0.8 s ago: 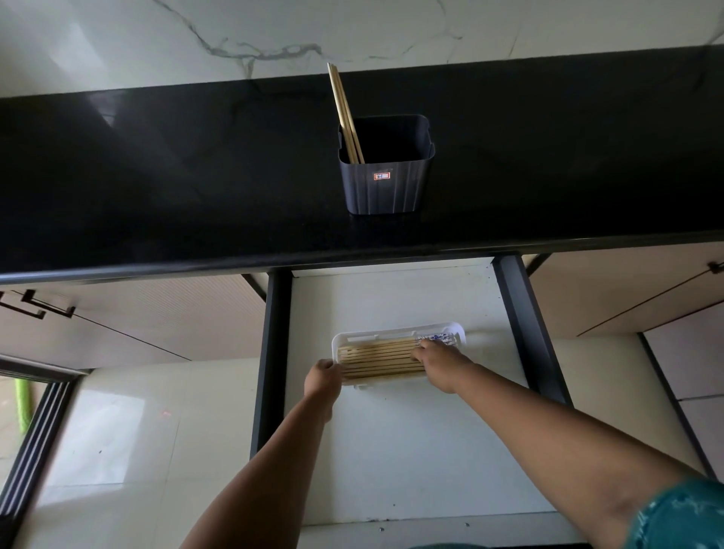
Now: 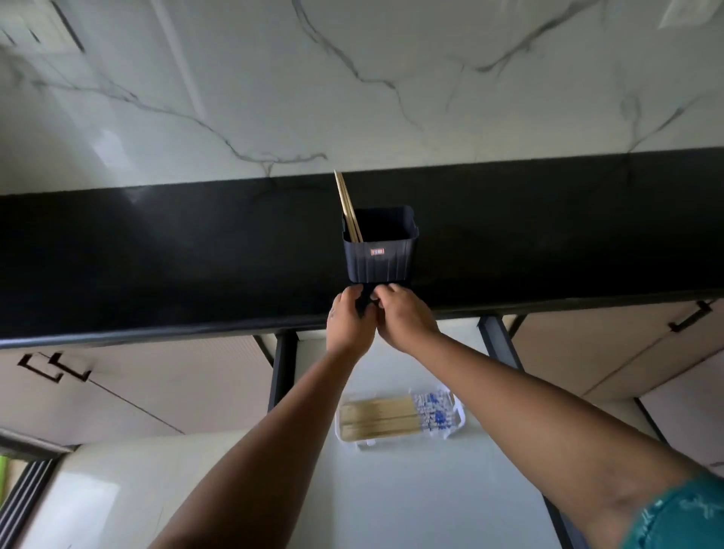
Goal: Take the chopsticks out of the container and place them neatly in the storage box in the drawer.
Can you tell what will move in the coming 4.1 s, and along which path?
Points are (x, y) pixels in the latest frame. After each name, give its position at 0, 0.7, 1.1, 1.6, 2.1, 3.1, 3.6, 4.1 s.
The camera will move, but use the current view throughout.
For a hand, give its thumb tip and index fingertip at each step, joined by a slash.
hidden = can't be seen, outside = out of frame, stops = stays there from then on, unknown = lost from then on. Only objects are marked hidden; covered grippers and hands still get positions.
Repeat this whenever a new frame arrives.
bunch of wooden chopsticks with blue-patterned ends: (351, 218) (351, 219) (353, 162) (389, 354) (402, 398) (396, 407) hidden hidden
left hand: (371, 306)/(363, 291) (329, 215)/(326, 202) (322, 206)/(317, 208) (371, 340)/(383, 344) (308, 398)/(318, 399) (338, 419)/(341, 410) (341, 424)/(339, 421) (334, 439)/(340, 424)
right hand: (373, 308)/(375, 300) (352, 233)/(360, 233) (353, 172)/(350, 176) (399, 363)/(383, 341) (443, 408)/(432, 397) (422, 410)/(396, 406) (454, 415)/(460, 391) (461, 427)/(460, 423)

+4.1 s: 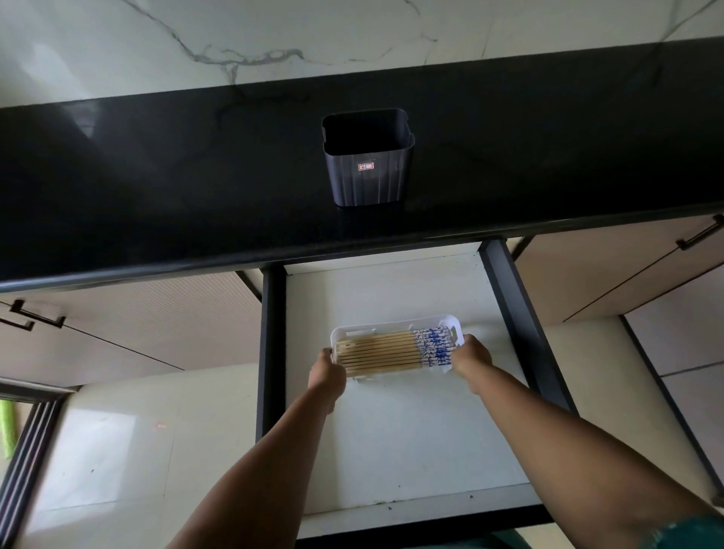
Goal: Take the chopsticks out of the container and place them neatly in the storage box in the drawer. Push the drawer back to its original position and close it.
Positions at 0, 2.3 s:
white drawer with dark sides: (402, 383) (393, 269)
left hand: (331, 369)/(337, 354) (358, 270)/(338, 268)
right hand: (460, 350)/(458, 346) (466, 252)/(483, 243)

